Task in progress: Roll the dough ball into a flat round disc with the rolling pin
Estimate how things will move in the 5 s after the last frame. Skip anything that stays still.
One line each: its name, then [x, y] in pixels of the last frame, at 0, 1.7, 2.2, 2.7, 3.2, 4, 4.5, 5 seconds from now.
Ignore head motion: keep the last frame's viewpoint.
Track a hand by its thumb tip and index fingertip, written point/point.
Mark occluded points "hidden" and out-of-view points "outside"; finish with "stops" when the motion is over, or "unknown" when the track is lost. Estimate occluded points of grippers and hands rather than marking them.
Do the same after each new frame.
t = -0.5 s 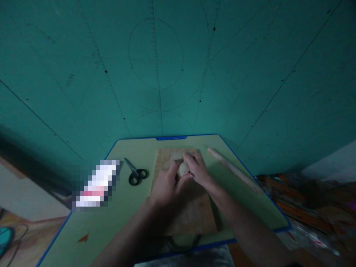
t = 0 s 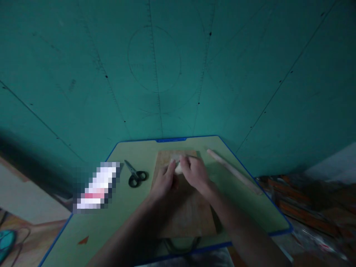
pale dough ball: [179, 168] [185, 170] [192, 168] [197, 166] [175, 159] [178, 173] [177, 179] [181, 170]
left hand: [175, 159]/[179, 177] [178, 167]/[174, 154] [184, 173]/[180, 159] [181, 170]/[179, 177] [179, 166]/[175, 154] [175, 161]/[176, 170] [170, 159]/[174, 169] [190, 177]/[182, 167]
right hand: [179, 157]/[179, 168] [180, 157]/[178, 157] [189, 145]/[191, 158] [192, 146]/[198, 158] [184, 148]/[175, 152] [174, 161]/[179, 177] [178, 159]/[179, 176] unknown

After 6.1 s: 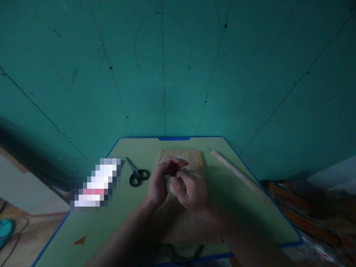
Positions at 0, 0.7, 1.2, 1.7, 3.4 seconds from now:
pale dough ball: [171, 182] [173, 175] [177, 185] [164, 176] [187, 171]
left hand: [169, 160]/[179, 165] [172, 156]/[175, 166] [177, 164]/[176, 175] [161, 152]/[166, 166] [195, 177]/[193, 158]
right hand: [170, 177]/[174, 186] [192, 153]/[191, 158] [192, 157]/[193, 166] [164, 189]/[161, 167] unknown

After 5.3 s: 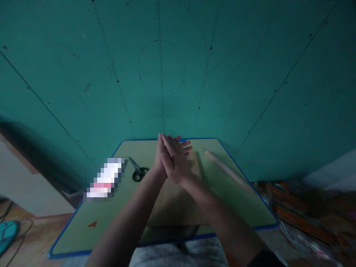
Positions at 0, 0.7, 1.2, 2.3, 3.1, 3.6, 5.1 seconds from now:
pale dough ball: hidden [178, 165] [180, 173] hidden hidden [182, 175] [183, 181]
wooden rolling pin: [229, 171] [229, 171] [229, 171] [229, 171] [227, 168] [219, 155] [195, 146]
right hand: [167, 150]/[164, 135] [198, 163]/[195, 156] [180, 181]/[177, 165] [207, 161]/[207, 150] [215, 160]/[218, 159] [214, 150]/[214, 151] [185, 140]/[193, 147]

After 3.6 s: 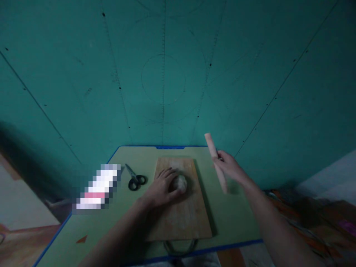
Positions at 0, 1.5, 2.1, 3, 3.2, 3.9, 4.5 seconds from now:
wooden rolling pin: [217, 163] [189, 155] [189, 156] [200, 162] [200, 157] [189, 154] [192, 157]
left hand: [178, 189]/[179, 176] [181, 198]/[182, 182] [182, 195]/[177, 181] [178, 193]/[178, 183] [180, 194]/[179, 180] [183, 198]/[177, 185] [182, 198]/[178, 183]
right hand: [211, 158]/[212, 160] [185, 149]/[192, 155] [182, 148]/[188, 155] [193, 149]/[201, 159] [191, 147]/[198, 160] [178, 148]/[183, 155] [178, 153]/[184, 160]

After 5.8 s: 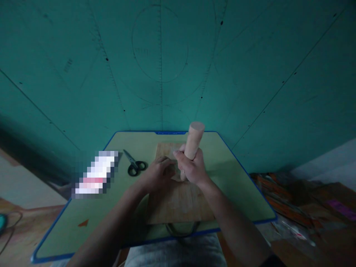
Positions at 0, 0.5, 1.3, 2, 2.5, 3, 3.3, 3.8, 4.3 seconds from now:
pale dough ball: [175, 171] [175, 174] [177, 177] [180, 176] [163, 162] [165, 166] [159, 161] [179, 149] [191, 155]
wooden rolling pin: [189, 152] [192, 153] [197, 153] [228, 165] [220, 163] [223, 170] stops
left hand: [173, 171]/[177, 166] [173, 172]/[172, 167] [176, 174]/[172, 173] [184, 185]/[184, 171] [160, 150]/[168, 153] [168, 153]/[168, 160] [154, 143]/[165, 149] [167, 143]/[181, 152] [182, 161]/[180, 170]

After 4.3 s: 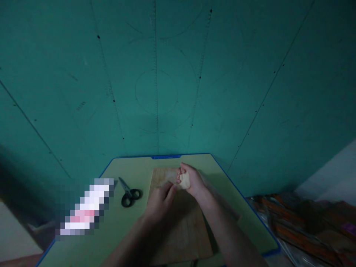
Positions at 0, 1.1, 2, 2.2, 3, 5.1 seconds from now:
pale dough ball: [185, 180] [168, 180] [169, 181] [172, 181] [176, 183] [159, 180]
left hand: [177, 187]/[174, 197] [174, 180]/[177, 181] [162, 173]/[168, 171] [165, 176]/[176, 175] [163, 173]/[165, 172] unknown
right hand: [180, 163]/[184, 172] [172, 171]/[163, 173] [170, 176]/[164, 177] [176, 175]/[167, 173] [173, 169]/[171, 178] [162, 179]/[160, 169]

